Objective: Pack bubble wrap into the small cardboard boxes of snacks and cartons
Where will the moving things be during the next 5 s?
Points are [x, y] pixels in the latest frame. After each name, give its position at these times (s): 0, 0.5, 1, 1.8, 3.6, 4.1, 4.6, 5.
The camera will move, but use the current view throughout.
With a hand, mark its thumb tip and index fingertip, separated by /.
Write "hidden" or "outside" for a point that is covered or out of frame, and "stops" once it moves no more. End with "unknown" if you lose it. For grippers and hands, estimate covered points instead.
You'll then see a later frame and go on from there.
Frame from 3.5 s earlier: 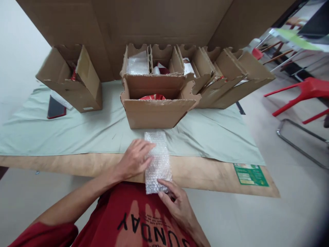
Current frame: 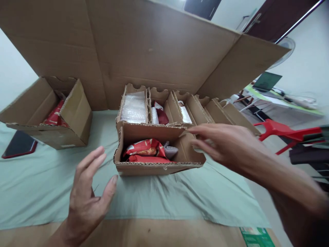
bubble wrap sheet: [170, 151] [173, 160] [169, 179] [130, 173] [117, 201] [111, 165] [110, 141] [112, 126]
small cardboard box of red snack bags: [157, 151] [155, 159] [144, 179] [104, 192] [111, 195] [104, 150] [101, 131] [104, 122]
left hand: [113, 174]/[106, 153] [136, 180]/[128, 160] [97, 220]/[90, 180] outside/[52, 222] [62, 182]/[64, 156] [73, 157]/[82, 141] [84, 166]/[84, 153] [91, 146]/[93, 139]
right hand: [191, 141]/[190, 139] [177, 181]/[175, 176] [165, 215]/[163, 195] [146, 206]/[148, 183] unknown

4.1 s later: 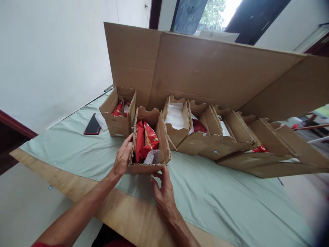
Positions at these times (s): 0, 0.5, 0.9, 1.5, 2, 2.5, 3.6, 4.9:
bubble wrap sheet: [152, 157] [150, 139] [152, 128] hidden hidden hidden hidden hidden
small cardboard box of red snack bags: [149, 144] [146, 129] [148, 123] [150, 119] stops
small cardboard box of red and pink snack bags: [120, 113] [120, 113] [120, 113] [120, 113] [120, 113] [121, 116] [145, 175] [182, 162]
bubble wrap sheet: [101, 121] [101, 121] [101, 121] [101, 121] [101, 121] [101, 121] [101, 121] [106, 149]
left hand: [133, 142]/[135, 133] [131, 153]/[131, 143] [135, 139]/[136, 135] [126, 142]/[125, 131] [112, 122]/[115, 125] [109, 123]/[115, 124] [96, 164]/[111, 158] [90, 152]/[92, 150]
right hand: [152, 177]/[159, 160] [149, 171]/[154, 155] [150, 173]/[151, 158] [150, 173]/[149, 160] [151, 171]/[148, 163] [160, 186]/[155, 181] [157, 208]/[162, 187] [192, 200]/[196, 185]

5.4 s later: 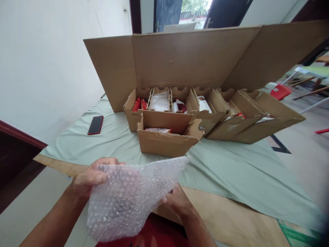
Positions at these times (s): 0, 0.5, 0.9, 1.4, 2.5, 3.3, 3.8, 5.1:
bubble wrap sheet: [131, 196] [163, 188] [163, 187] [161, 190] [167, 194] [171, 187] [174, 183] [165, 185]
left hand: [107, 173]/[105, 178] [143, 159]/[143, 152] [148, 191]/[155, 177] [136, 228]/[151, 194] [144, 185]/[147, 171] [142, 180]/[141, 176] [153, 176]/[155, 174] [146, 171]/[145, 163]
right hand: [164, 196]/[153, 182] [196, 205]/[201, 192] [186, 208]/[178, 194] [189, 221]/[182, 220] [190, 209]/[190, 209] [194, 193]/[196, 197] [198, 179]/[197, 172] [193, 186]/[195, 174]

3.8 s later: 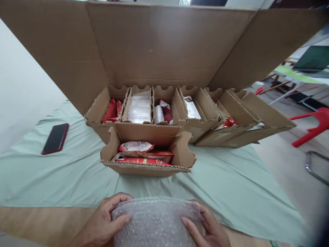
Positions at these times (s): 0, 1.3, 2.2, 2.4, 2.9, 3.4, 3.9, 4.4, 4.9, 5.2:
bubble wrap sheet: [157, 222] [146, 224] [152, 229] [155, 228] [153, 218] [151, 212] [146, 239] [222, 174] [177, 153] [160, 146]
left hand: [129, 216]/[132, 208] [120, 208]/[120, 190] outside/[127, 226] outside [137, 236]/[142, 217] [138, 211]/[139, 199] [144, 241]/[145, 223] [124, 209]/[124, 187] [124, 181]/[111, 165] [122, 179]/[112, 163]
right hand: [185, 210]/[184, 199] [181, 221]/[182, 199] outside outside outside/[153, 240] [161, 231]/[155, 217] outside/[162, 220] [221, 196]/[214, 172] [158, 146]/[160, 149] [167, 144]/[160, 136]

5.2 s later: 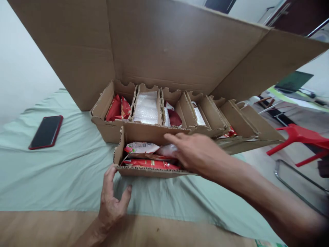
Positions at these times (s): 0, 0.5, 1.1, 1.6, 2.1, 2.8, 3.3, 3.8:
small cardboard box of red and pink snack bags: [153, 153] [154, 157] [121, 182] [87, 185] [48, 152] [77, 117] stops
bubble wrap sheet: [168, 150] [172, 155] [149, 179] [116, 180] [78, 159] [85, 119] stops
left hand: [125, 182]/[115, 164] [138, 173]/[126, 150] [88, 211]/[86, 179] [35, 211]/[41, 179] outside/[21, 130] [72, 139]/[70, 121] [56, 148]/[32, 128] [106, 176]/[107, 165]
right hand: [177, 149]/[168, 140] [176, 178]/[174, 167] [147, 221]/[156, 189] [133, 209]/[137, 178] [90, 176]/[94, 153] [108, 172]/[101, 163] [106, 174]/[98, 169] outside

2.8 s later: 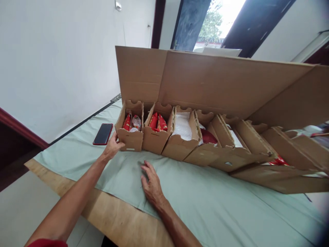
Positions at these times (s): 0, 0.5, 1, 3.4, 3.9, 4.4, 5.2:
bubble wrap sheet: [316, 174] [316, 174] [316, 174] hidden [256, 196] [189, 216] [169, 219]
left hand: [125, 143]/[124, 130] [123, 147]/[115, 131] [140, 180]/[140, 171] [160, 189]/[161, 180] [195, 205]/[197, 198] [182, 219]/[189, 194] [161, 208]/[169, 194]
right hand: [143, 177]/[139, 167] [141, 178]/[137, 171] outside unknown

